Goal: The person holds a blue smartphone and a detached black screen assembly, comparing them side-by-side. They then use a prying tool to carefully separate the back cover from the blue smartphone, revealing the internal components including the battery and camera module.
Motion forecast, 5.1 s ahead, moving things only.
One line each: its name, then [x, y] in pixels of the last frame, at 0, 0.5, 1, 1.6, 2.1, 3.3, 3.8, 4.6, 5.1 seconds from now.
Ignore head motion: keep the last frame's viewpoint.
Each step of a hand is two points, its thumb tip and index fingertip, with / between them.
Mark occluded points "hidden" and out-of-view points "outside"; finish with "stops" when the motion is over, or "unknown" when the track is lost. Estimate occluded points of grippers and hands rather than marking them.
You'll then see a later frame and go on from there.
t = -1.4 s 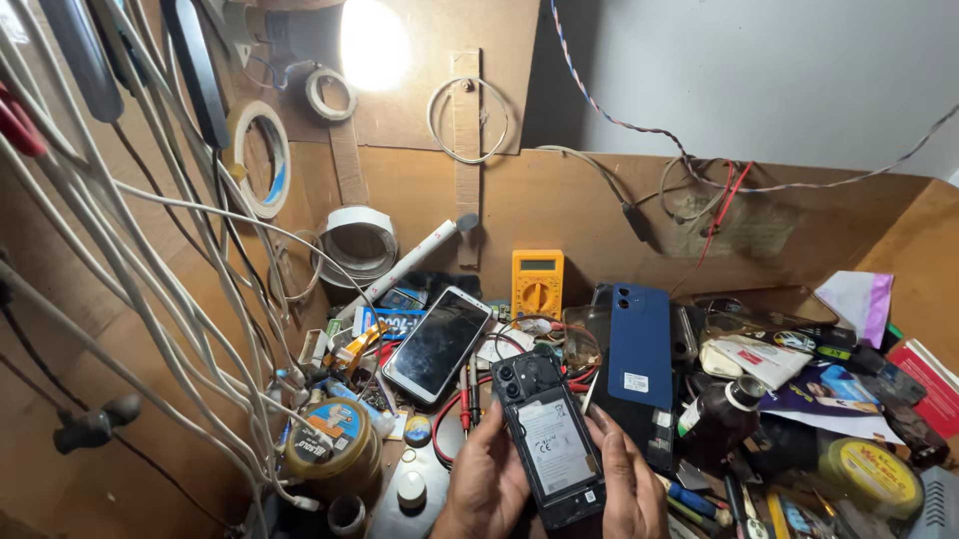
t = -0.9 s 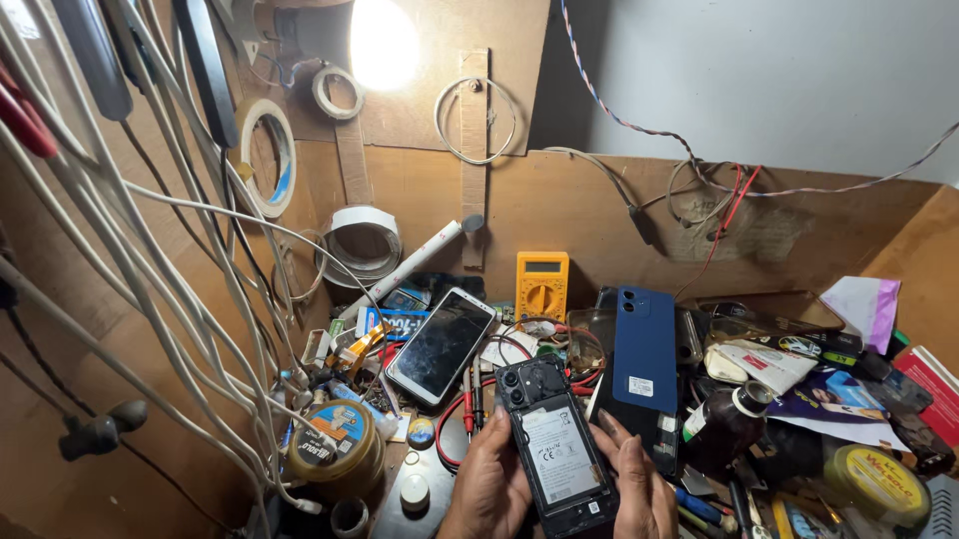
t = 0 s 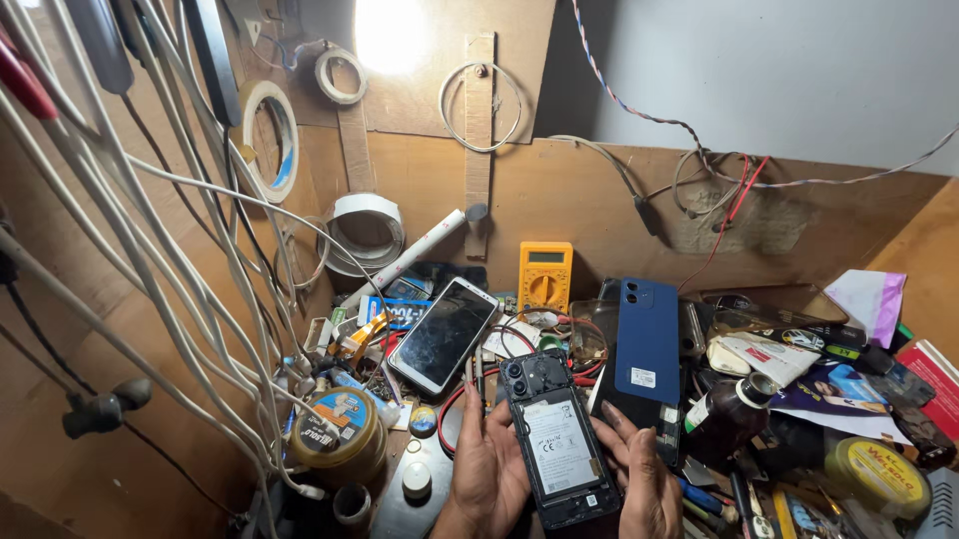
black smartphone with exposed battery: [557, 439] [559, 439] [560, 441] [557, 444] [556, 438] [545, 422] [544, 427] stops
left hand: [465, 384]/[545, 382] [466, 383]/[549, 383] [503, 393]/[544, 394] [548, 421]/[547, 403] [558, 431]/[547, 400] [496, 397]/[520, 383] [454, 383]/[526, 378] [450, 385]/[534, 380] [451, 385]/[538, 374]
right hand: [656, 427]/[611, 409] [657, 427]/[612, 410] [657, 429]/[612, 411] [651, 424]/[611, 411] [654, 424]/[610, 410] [571, 455]/[597, 441] [611, 443]/[607, 433] [622, 434]/[606, 438] [617, 438]/[606, 441]

